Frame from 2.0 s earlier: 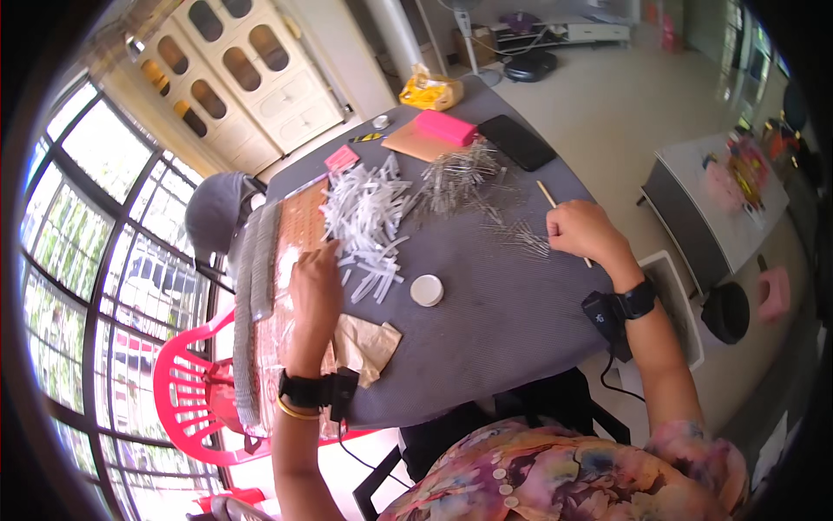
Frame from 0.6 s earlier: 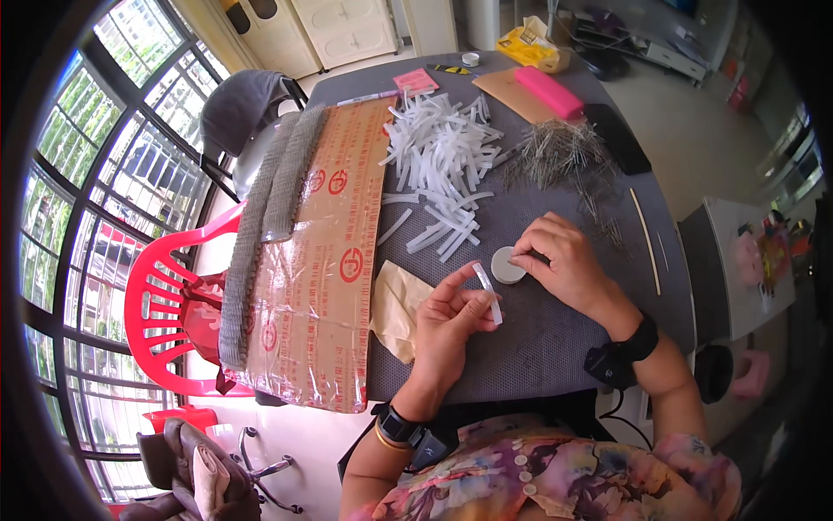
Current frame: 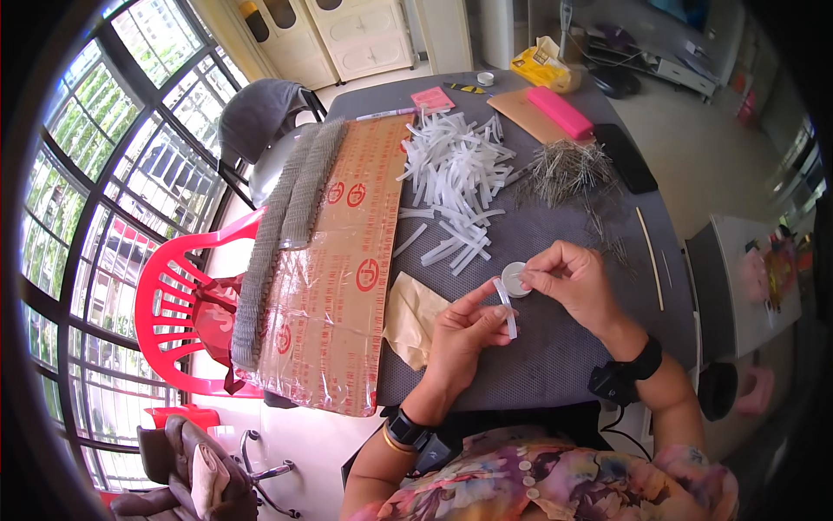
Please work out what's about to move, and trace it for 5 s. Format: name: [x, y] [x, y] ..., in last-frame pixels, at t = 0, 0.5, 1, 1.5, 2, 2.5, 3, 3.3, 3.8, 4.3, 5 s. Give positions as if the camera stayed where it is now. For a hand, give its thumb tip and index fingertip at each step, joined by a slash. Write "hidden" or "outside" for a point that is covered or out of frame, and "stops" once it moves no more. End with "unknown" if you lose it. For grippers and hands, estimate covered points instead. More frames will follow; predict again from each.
white plastic strip: [506, 307] [508, 307] [506, 310] [501, 304] [493, 311] [469, 291] [498, 291] [497, 302] [499, 302] stops
thin metal pin: hidden hidden hidden hidden hidden hidden [555, 240] [515, 270] [518, 269] [511, 281] [512, 290]
left hand: [499, 307]/[498, 278] [501, 307]/[497, 274] [503, 312]/[495, 277] [501, 301]/[498, 273] [491, 304]/[482, 281] [470, 287]/[463, 258] [495, 284]/[488, 256] [490, 296]/[487, 273] [492, 296]/[488, 271] [496, 296]/[494, 270] [496, 301]/[492, 273]
right hand: [527, 272]/[532, 271] [521, 276]/[527, 275] [525, 281]/[527, 283] [597, 259]/[597, 246] [572, 241]/[575, 236] [539, 264]/[544, 259] [557, 241]/[558, 239] [517, 268]/[528, 262] [525, 269]/[533, 261] [521, 277]/[526, 277] [527, 284]/[524, 266]

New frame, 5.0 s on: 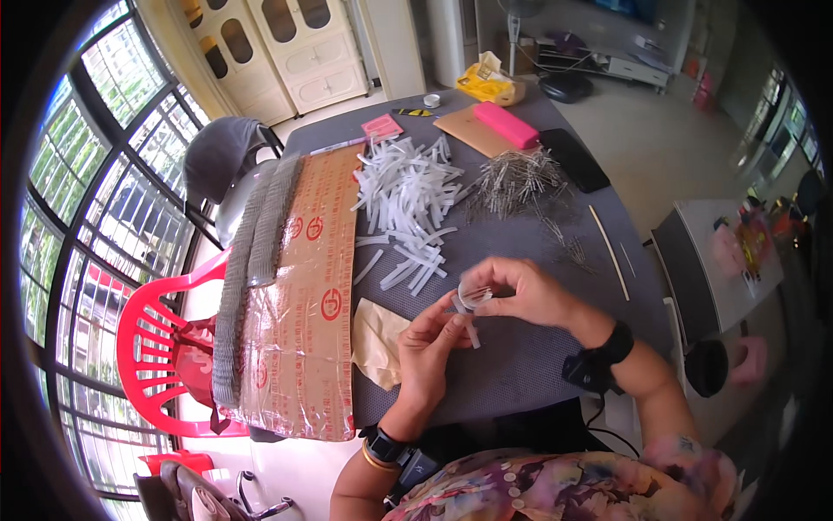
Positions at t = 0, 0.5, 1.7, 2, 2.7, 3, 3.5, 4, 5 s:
thin metal pin: hidden hidden [483, 277] [472, 298] [470, 297] [471, 303] hidden hidden hidden
thin metal pin: hidden hidden hidden hidden hidden hidden hidden [533, 243] [490, 259]
right hand: [486, 295]/[482, 278] [553, 234]/[557, 232] [489, 270]/[494, 269] [482, 293]/[485, 291] [479, 294]/[482, 293] [478, 298]/[479, 298] [554, 234]/[565, 231] [536, 244]/[535, 237] [492, 262]/[486, 253]

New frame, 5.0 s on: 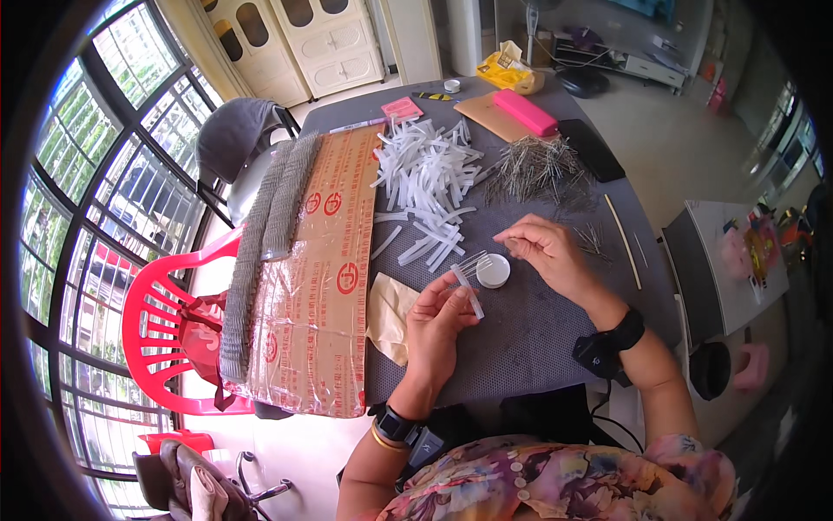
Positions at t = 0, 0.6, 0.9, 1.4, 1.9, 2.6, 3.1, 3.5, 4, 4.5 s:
white plastic strip: [467, 290] [470, 292] [474, 291] [471, 291] [470, 301] [478, 307] [479, 307] [477, 307] [476, 310] [442, 298]
pink rectangular case: [525, 112] [525, 112] [525, 112] [525, 112] [525, 112] [510, 114] [504, 109] [500, 106] [498, 90] [456, 45]
thin brown notebook: [497, 119] [497, 119] [497, 119] [497, 119] [497, 119] [493, 125] [491, 122] [490, 117] [489, 100] [422, 59]
thin metal pin: [506, 240] [500, 255] [485, 277] [478, 279] hidden hidden hidden hidden hidden hidden
left hand: [460, 288]/[458, 271] [464, 290]/[458, 271] [467, 291]/[460, 270] [464, 291]/[457, 270] [466, 299]/[464, 279] [471, 305]/[470, 285] [473, 307]/[471, 288] [471, 305]/[470, 286] [470, 308]/[467, 289] [441, 292]/[432, 273]
right hand: [509, 243]/[503, 233] [502, 250]/[508, 247] [498, 271]/[501, 268] [491, 278]/[497, 277] [520, 230]/[496, 178] [519, 130]/[524, 108] [509, 144]/[518, 108] [512, 134]/[514, 111] [519, 112]/[513, 92] [488, 77]/[481, 47]

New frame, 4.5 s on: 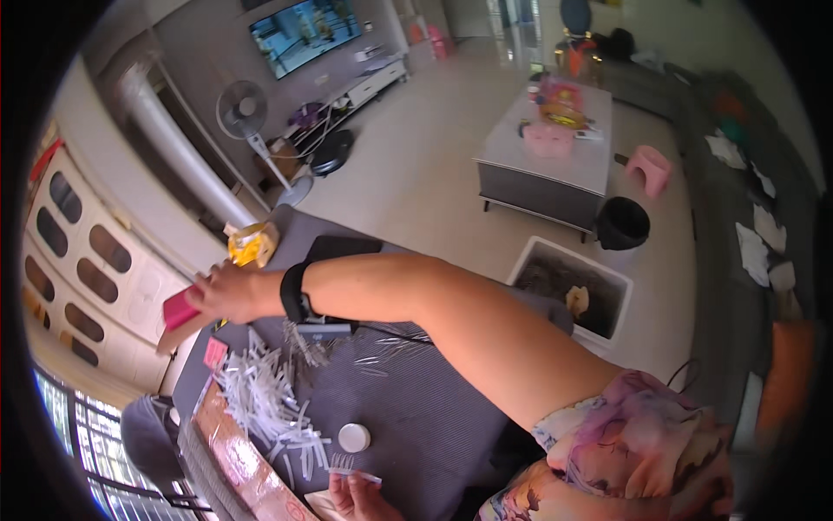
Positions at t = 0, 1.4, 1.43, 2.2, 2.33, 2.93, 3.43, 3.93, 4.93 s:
white plastic strip: [355, 475] [329, 482] [329, 483] [363, 465] [360, 478] [331, 481] [318, 485] hidden hidden
pink rectangular case: [184, 306] [603, 252] [601, 260] [597, 290] [583, 292] [582, 285] [590, 289] stops
thin brown notebook: [181, 330] [598, 264] [595, 272] [606, 303] [594, 304] [586, 286] [594, 288] stops
left hand: [348, 475]/[333, 466] [331, 485]/[314, 474] [329, 486]/[312, 475] [354, 465]/[340, 458] [351, 480]/[338, 472] [328, 484]/[312, 474] [313, 485]/[300, 477] [305, 485]/[304, 482] [309, 484]/[309, 480]
right hand: [222, 302]/[198, 285] [619, 266]/[611, 243] [617, 275]/[609, 253] [603, 275]/[592, 265] [587, 291]/[579, 275] [593, 276]/[597, 253] [598, 283]/[606, 270] [594, 293]/[599, 271] [601, 293]/[599, 282]

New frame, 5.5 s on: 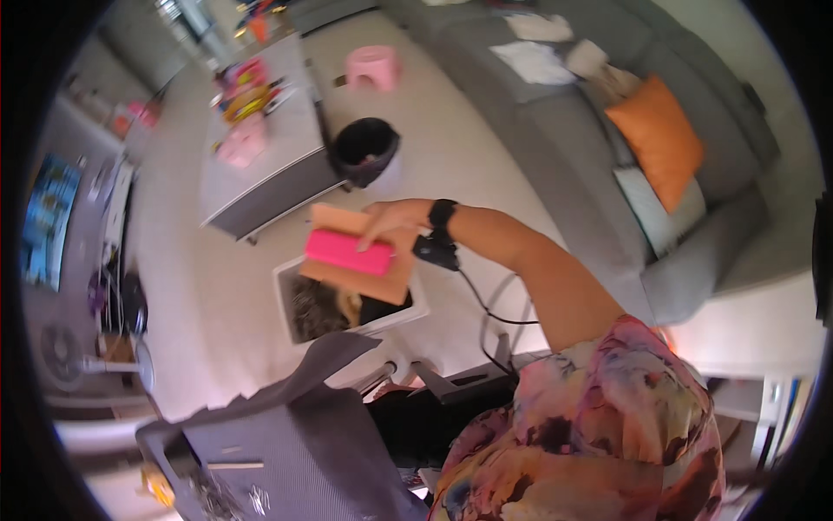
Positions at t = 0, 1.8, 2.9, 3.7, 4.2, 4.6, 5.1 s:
pink rectangular case: [349, 253] [680, 216] hidden hidden hidden hidden hidden
right hand: [367, 245]/[361, 239] [681, 222]/[683, 219] [265, 507]/[258, 501] outside/[258, 520] outside outside outside

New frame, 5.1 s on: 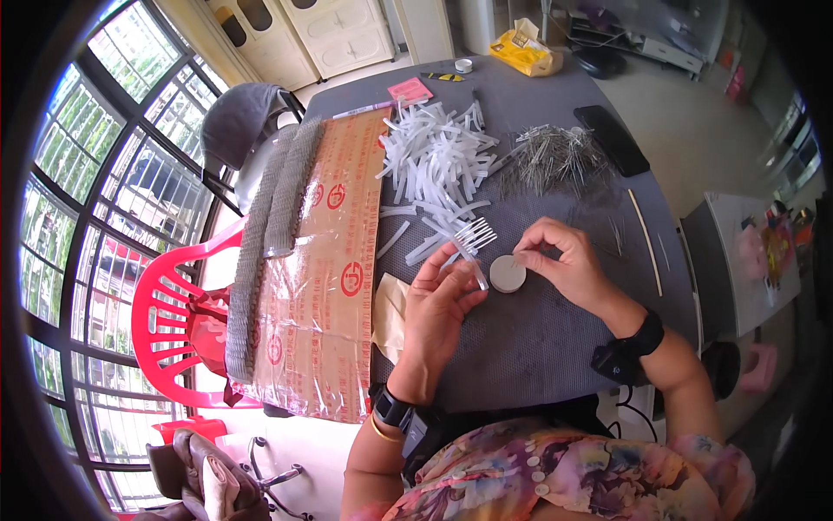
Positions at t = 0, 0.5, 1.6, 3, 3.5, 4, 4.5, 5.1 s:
white plastic strip: [471, 264] [475, 265] [479, 268] [475, 280] stops
left hand: [462, 261]/[454, 242] [469, 266]/[462, 244] [472, 268]/[467, 246] [466, 279]/[463, 260] [468, 280]/[465, 262] [470, 280]/[467, 262] [472, 280]/[468, 260] [467, 281]/[458, 259]
right hand: [517, 257]/[524, 251] [517, 265]/[525, 259] [519, 260]/[527, 255] [567, 210]/[569, 200] [580, 219]/[583, 211] [575, 222]/[579, 220] [561, 217]/[560, 208] [540, 235]/[541, 234]

